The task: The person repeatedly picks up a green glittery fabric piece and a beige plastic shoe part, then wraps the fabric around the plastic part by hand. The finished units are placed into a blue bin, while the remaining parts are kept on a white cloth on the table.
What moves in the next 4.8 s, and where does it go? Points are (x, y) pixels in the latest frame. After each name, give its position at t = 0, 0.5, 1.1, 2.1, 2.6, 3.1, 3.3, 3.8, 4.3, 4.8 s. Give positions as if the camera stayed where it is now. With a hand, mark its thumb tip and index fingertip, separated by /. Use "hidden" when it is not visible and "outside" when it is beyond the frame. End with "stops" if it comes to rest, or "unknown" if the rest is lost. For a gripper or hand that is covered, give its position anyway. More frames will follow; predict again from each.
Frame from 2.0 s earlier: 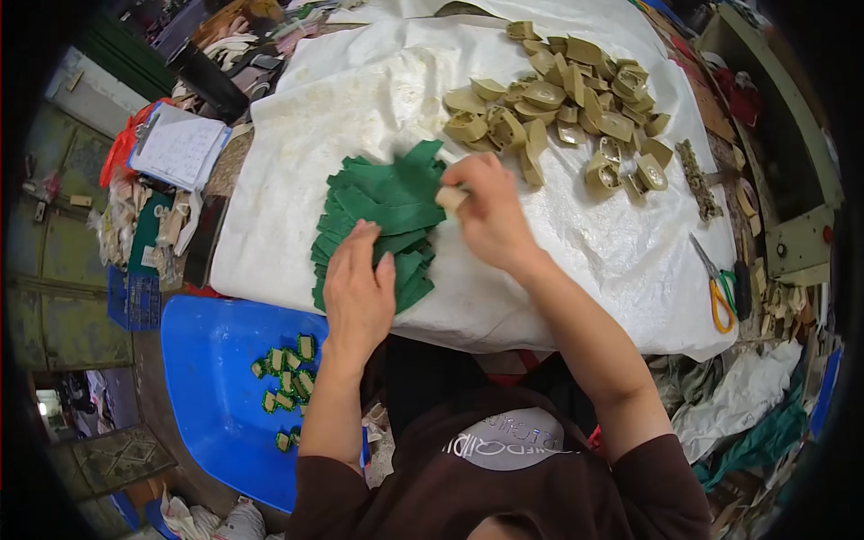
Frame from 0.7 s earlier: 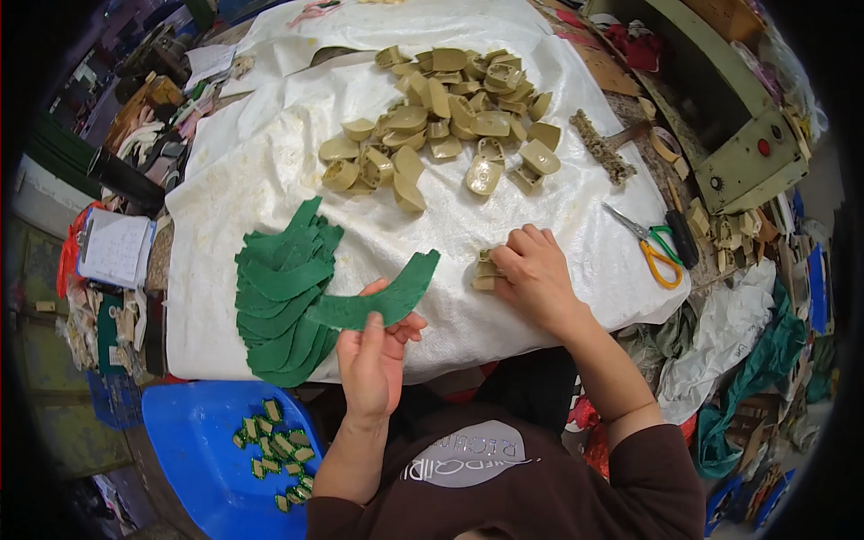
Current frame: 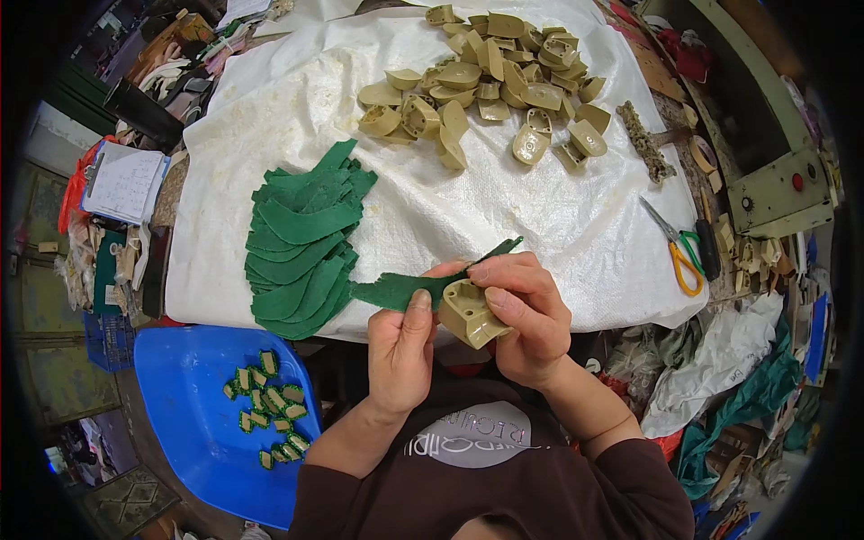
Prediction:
green glitter fabric strip: (425, 285) (441, 292) (454, 287) (438, 289) (487, 294) (467, 294) (473, 300) (481, 302) (476, 308) (480, 288)
beige plastic shoe heel: (471, 313) (470, 308) (462, 297) (450, 309) (474, 323) (472, 311) (464, 314) (465, 309) (480, 306) (499, 299)
left hand: (420, 294)/(453, 265) (425, 315)/(448, 270) (432, 310)/(436, 292) (445, 318)/(446, 316) (472, 339)/(462, 338) (463, 323)/(469, 321) (455, 328)/(444, 325) (464, 313)/(447, 306) (490, 314)/(473, 303) (470, 343)/(479, 297)
right hand: (487, 303)/(484, 294) (485, 300)/(481, 286) (488, 326)/(486, 318) (471, 337)/(466, 307) (529, 299)/(503, 284) (504, 316)/(476, 298) (497, 304)/(479, 281) (491, 296)/(474, 266) (488, 301)/(497, 292) (500, 325)/(508, 254)

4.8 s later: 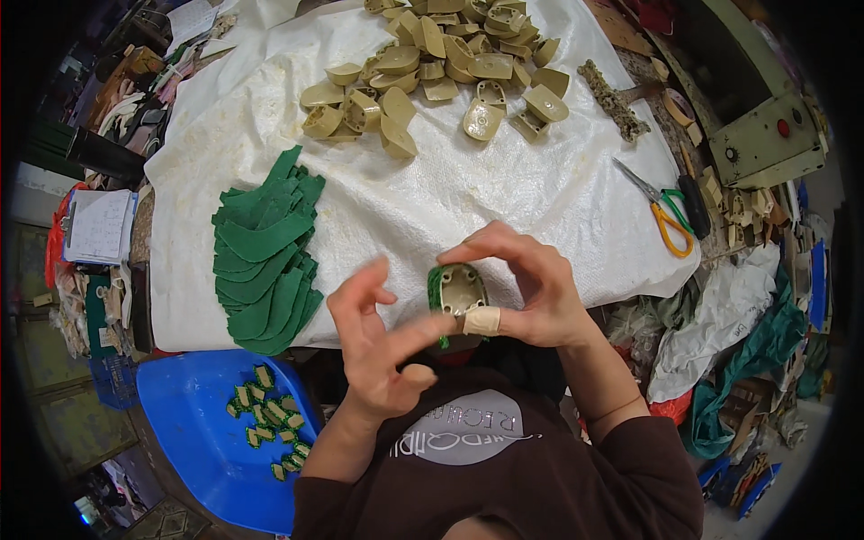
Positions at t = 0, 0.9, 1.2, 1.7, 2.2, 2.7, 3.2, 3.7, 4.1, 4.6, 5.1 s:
green glitter fabric strip: (436, 283) (427, 312) (415, 303) (418, 291) (443, 297) (443, 291) (440, 266) (421, 287) (255, 386) hidden hidden
beige plastic shoe heel: (459, 293) (443, 334) (424, 327) (423, 299) (446, 320) (448, 319) (440, 302) (418, 315) (255, 389) hidden hidden
green glitter fabric strip: (262, 240) (262, 240) (262, 240) (262, 240) (262, 240) (262, 240) (262, 240) (262, 240) (262, 240) (270, 213) (335, 259)
left hand: (433, 343)/(434, 294) (415, 324)/(403, 256) (396, 313)/(392, 262) (450, 341)/(400, 247) (428, 342)/(429, 285) (456, 334)/(422, 300) (458, 311)/(417, 293) (441, 317)/(390, 310) (266, 385)/(250, 392) (260, 300)/(236, 268) (344, 259)/(360, 220)
right hand: (467, 318)/(462, 243) (432, 326)/(413, 309) (440, 328)/(406, 288) (425, 315)/(420, 259) (459, 288)/(448, 291) (474, 274)/(440, 281) (473, 264)/(432, 261) (425, 323)/(413, 271) (331, 246)/(298, 221) (349, 213)/(321, 199) (512, 130)/(508, 110)

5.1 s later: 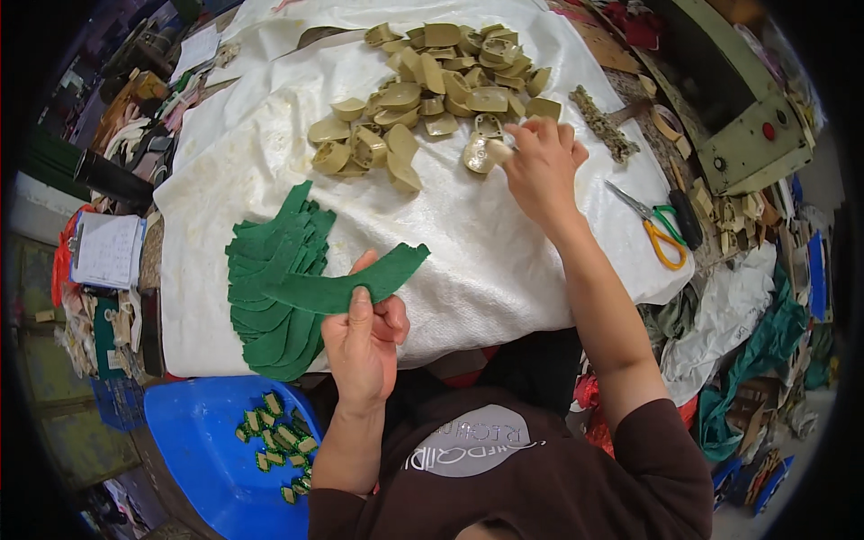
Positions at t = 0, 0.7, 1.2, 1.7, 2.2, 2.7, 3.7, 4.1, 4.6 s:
green glitter fabric strip: (348, 290) (362, 303) (381, 315) (401, 334) (414, 312) (424, 304) (393, 289) (456, 316) (438, 320)
beige plastic shoe heel: (479, 154) (464, 172) (426, 335) (437, 340) (425, 327) (437, 316) (380, 323) (445, 340) (431, 335)
left hand: (358, 290)/(371, 253) (342, 307)/(367, 269) (375, 320)/(396, 282) (399, 347)/(414, 300) (389, 334)/(396, 318) (431, 341)/(424, 314) (375, 341)/(377, 345) (432, 356)/(438, 351) (426, 351)/(419, 354)
right hand: (508, 160)/(503, 141) (486, 177)/(457, 153) (445, 324)/(441, 310) (449, 327)/(445, 318) (457, 341)/(436, 331) (464, 326)/(442, 313) (456, 356)/(454, 323) (492, 321)/(458, 312) (471, 344)/(443, 307)

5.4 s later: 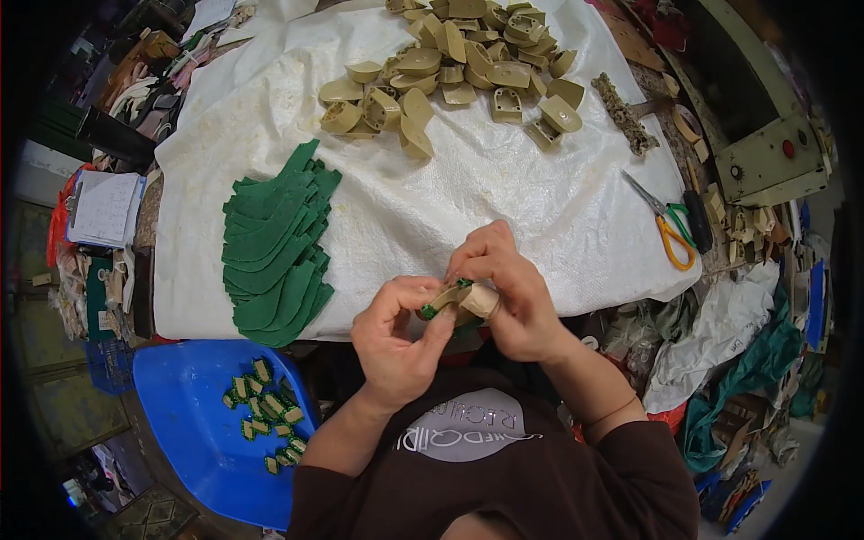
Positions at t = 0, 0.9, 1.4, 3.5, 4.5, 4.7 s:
green glitter fabric strip: (456, 289) (437, 290) (445, 299) (454, 293) (445, 275) (438, 283)
beige plastic shoe heel: (447, 301) (460, 296) (452, 331) (451, 321) (441, 309) (436, 318)
left hand: (450, 315)/(432, 300) (423, 360)/(426, 272) (418, 331)/(426, 255) (455, 328)/(435, 290) (462, 308)/(424, 296) (452, 311)/(412, 299)
right hand: (463, 298)/(452, 280) (464, 327)/(464, 247) (463, 319)/(438, 285) (470, 284)/(456, 289) (462, 291)/(434, 270) (445, 304)/(427, 269)

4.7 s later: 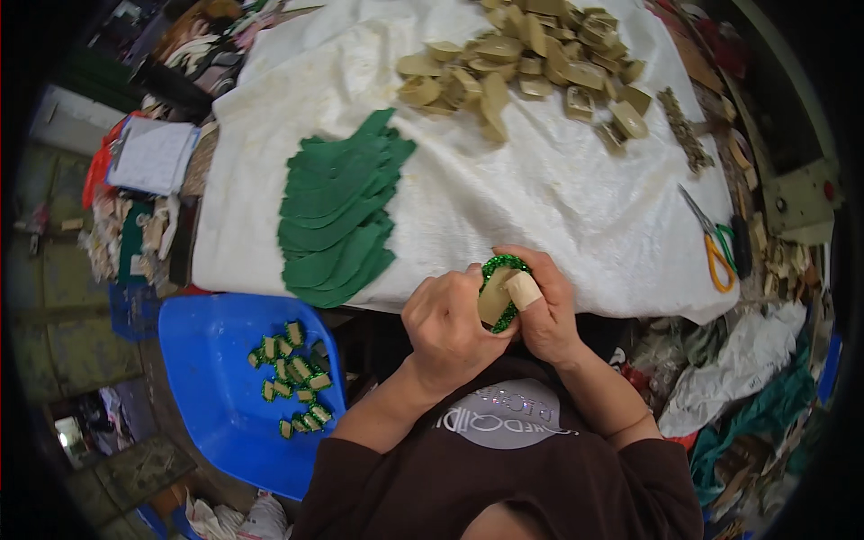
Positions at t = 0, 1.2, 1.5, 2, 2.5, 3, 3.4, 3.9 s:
green glitter fabric strip: (337, 189) (365, 120) (421, 258) (439, 233) (442, 241) (466, 239) (474, 248) (481, 265)
beige plastic shoe heel: (493, 124) (493, 124) (493, 124) (522, 98) (582, 181) (600, 243) (563, 282) (518, 292)
beige plastic shoe heel: (494, 92) (494, 92) (494, 92) (501, 85) (587, 132) stops
beige plastic shoe heel: (462, 86) (462, 86) (462, 86) (475, 80) (555, 126) stops
left hand: (510, 293)/(478, 274) (353, 260)/(334, 220) (417, 251)/(440, 223) (433, 230)/(453, 214) (436, 233)/(459, 221) (447, 240)/(473, 214) (450, 249)/(482, 223) (472, 272)/(509, 242)
right hand: (508, 284)/(494, 248) (414, 159)/(409, 149) (498, 237)/(480, 223) (519, 108)/(521, 103) (594, 197)/(590, 184) (615, 263)/(606, 209) (573, 292)/(584, 257) (528, 288)/(537, 270)

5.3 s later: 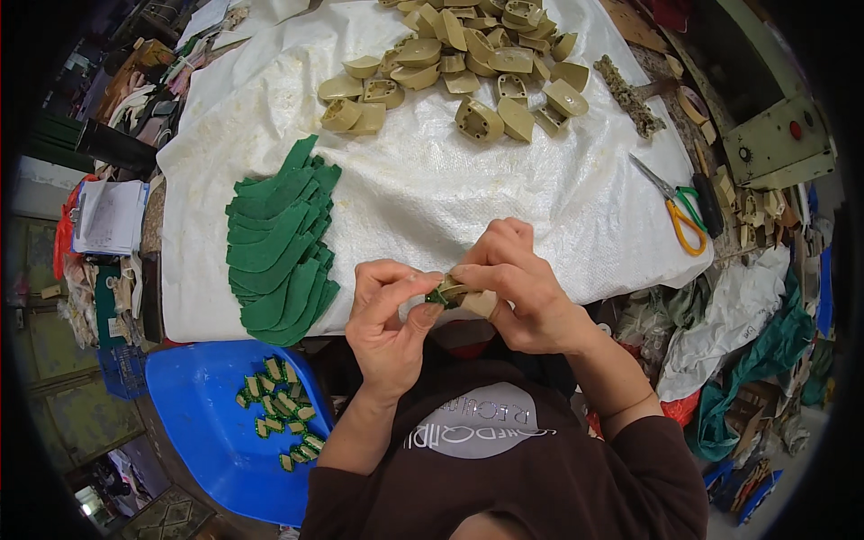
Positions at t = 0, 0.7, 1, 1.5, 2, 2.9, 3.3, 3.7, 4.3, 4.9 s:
green glitter fabric strip: (437, 292) (412, 246) (459, 264) (471, 285) (483, 312) (456, 270) (482, 291) (452, 280) (454, 315) (436, 285)
beige plastic shoe heel: (455, 290) (408, 276) (432, 305) (470, 303) (467, 325) (462, 286) (467, 293) (481, 286) (484, 330) (460, 309)
left hand: (444, 302)/(432, 274) (414, 295)/(401, 299) (439, 318)/(423, 327) (459, 319)/(462, 316) (466, 331)/(443, 334) (458, 290)/(445, 285) (472, 309)/(458, 299) (436, 323)/(438, 245) (445, 330)/(430, 240) (429, 293)/(410, 238)
right hand: (483, 300)/(456, 279) (456, 324)/(443, 295) (494, 279)/(475, 251) (502, 305)/(472, 290) (490, 316)/(463, 275) (470, 285)/(470, 272) (502, 318)/(485, 283) (481, 314)/(491, 234) (461, 294)/(439, 301) (464, 309)/(433, 262)

